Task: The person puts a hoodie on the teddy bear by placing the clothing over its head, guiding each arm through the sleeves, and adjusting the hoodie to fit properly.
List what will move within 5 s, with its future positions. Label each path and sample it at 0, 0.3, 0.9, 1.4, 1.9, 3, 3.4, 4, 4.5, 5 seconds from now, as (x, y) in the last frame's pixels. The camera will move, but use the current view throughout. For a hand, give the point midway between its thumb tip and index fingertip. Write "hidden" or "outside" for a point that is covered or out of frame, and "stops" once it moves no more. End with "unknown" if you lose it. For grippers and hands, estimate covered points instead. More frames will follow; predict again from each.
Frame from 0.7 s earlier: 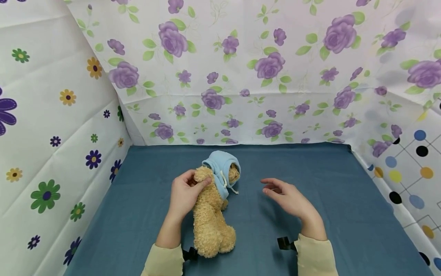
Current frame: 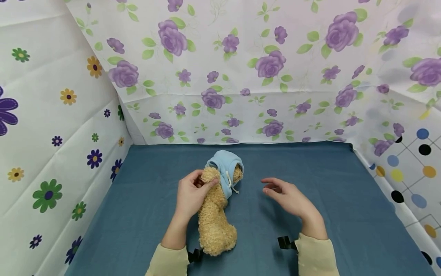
tan teddy bear: (216, 204) (225, 201) (239, 200) (263, 205) (259, 204) (231, 206) (229, 209) (228, 210) (228, 208) (229, 204)
light blue hoodie: (224, 168) (234, 168) (242, 165) (258, 169) (255, 169) (228, 171) (226, 173) (227, 176) stops
left hand: (214, 176) (225, 179) (224, 179) (231, 185) (234, 182) (219, 182) (218, 183) (222, 195) (215, 199) (213, 194)
right hand: (258, 184) (259, 183) (265, 172) (258, 180) (263, 174) (237, 181) (231, 186) (231, 192) stops

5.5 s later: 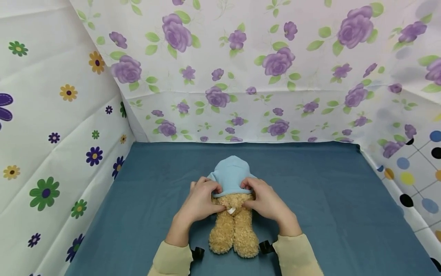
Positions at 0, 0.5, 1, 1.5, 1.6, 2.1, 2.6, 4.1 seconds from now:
left hand: (221, 199) (217, 197) (213, 191) (216, 198) (217, 198) (216, 196) (219, 195) (214, 191)
right hand: (238, 194) (241, 193) (241, 191) (238, 198) (240, 198) (242, 191) (253, 189) (245, 190)

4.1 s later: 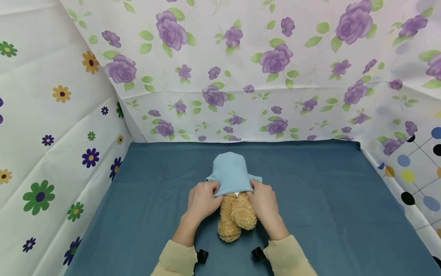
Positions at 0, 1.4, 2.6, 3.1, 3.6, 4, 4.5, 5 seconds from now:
light blue hoodie: (232, 174) (229, 176) (230, 178) (230, 179) (230, 181) (230, 185) stops
left hand: (212, 191) (215, 200) (215, 169) (222, 165) (222, 175) (221, 181) (220, 171) (227, 175)
right hand: (244, 190) (238, 200) (235, 167) (230, 168) (228, 167) (229, 173) (226, 181) (231, 173)

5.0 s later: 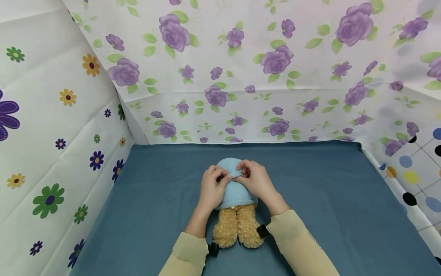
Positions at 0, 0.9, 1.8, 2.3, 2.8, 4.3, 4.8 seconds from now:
tan teddy bear: (235, 204) (234, 203) (233, 205) (235, 209) (236, 210) stops
left hand: (228, 175) (219, 168) (216, 174) (217, 174) (228, 181) (228, 172) (230, 178)
right hand: (233, 174) (233, 168) (230, 173) (236, 172) (240, 176) (237, 177) (238, 182)

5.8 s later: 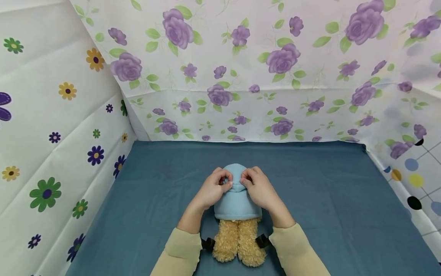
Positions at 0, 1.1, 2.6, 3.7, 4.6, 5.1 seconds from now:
tan teddy bear: (238, 215) (237, 217) (238, 222) (239, 225) stops
light blue hoodie: (237, 196) (237, 198) (238, 202) (239, 206) stops

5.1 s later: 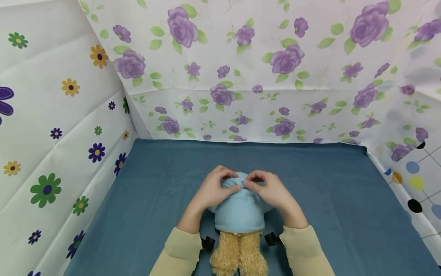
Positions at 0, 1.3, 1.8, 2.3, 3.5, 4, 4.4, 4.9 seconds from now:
light blue hoodie: (238, 205) (240, 212) (238, 209) (239, 210) (238, 208) (238, 216) (238, 220) (240, 205)
left hand: (235, 180) (235, 188) (235, 181) (234, 183) (227, 180) (231, 202) (230, 208) (233, 180)
right hand: (242, 181) (240, 182) (244, 180) (243, 184) (236, 184) (238, 198) (247, 204) (242, 185)

